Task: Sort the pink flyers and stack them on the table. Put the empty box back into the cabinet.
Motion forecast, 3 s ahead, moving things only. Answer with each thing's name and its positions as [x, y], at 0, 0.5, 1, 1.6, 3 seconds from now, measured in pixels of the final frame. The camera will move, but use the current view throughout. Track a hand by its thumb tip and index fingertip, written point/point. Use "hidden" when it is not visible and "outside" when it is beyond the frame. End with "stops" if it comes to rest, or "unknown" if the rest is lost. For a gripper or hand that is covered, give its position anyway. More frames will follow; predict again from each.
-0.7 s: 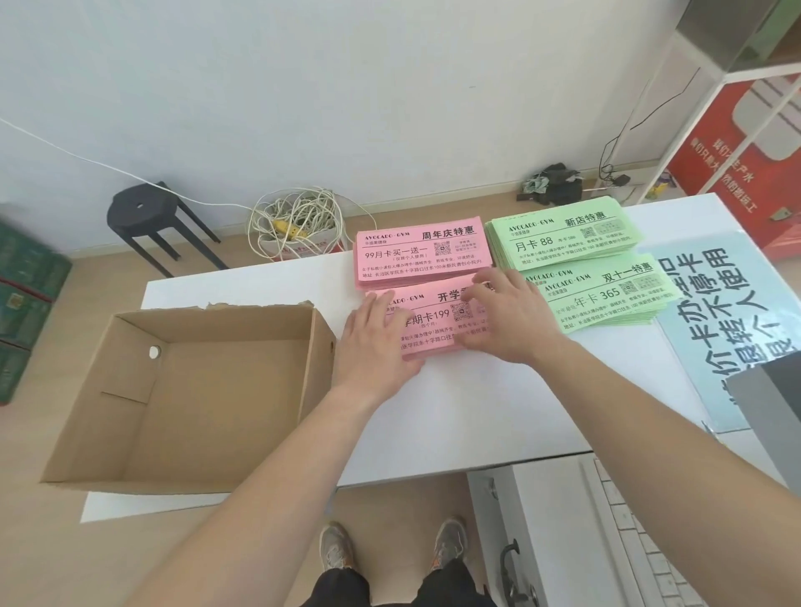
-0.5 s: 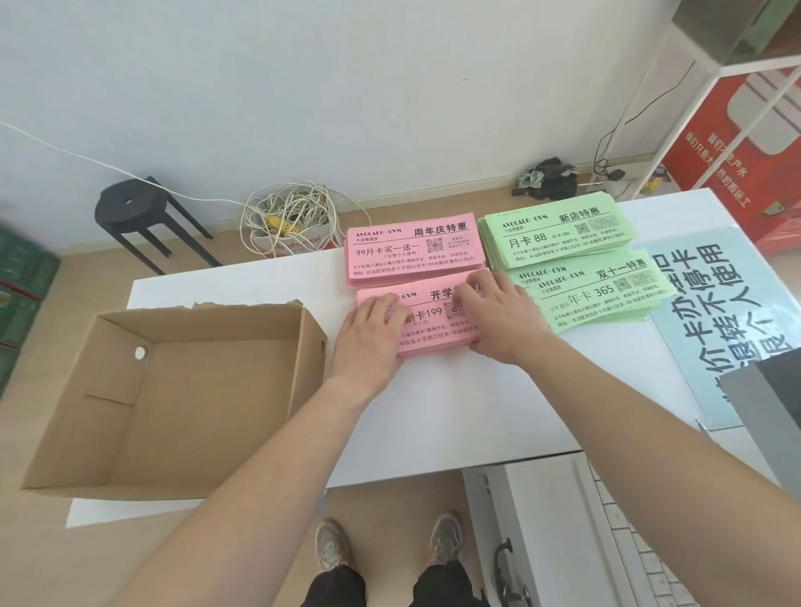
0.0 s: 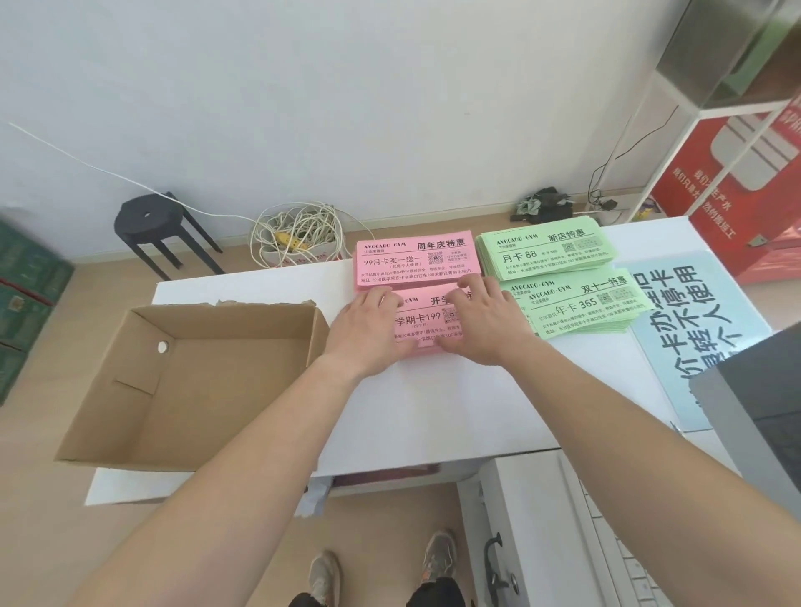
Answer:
open brown cardboard box: [200, 386] [212, 396] [213, 393] [189, 593] [339, 491]
left hand: [416, 339]/[399, 300] [197, 341]/[178, 310] [89, 427]/[95, 408] outside [293, 518]/[294, 500]
right hand: [434, 339]/[451, 298] [323, 347]/[347, 324] [298, 421]/[310, 403] outside [375, 510]/[379, 488]

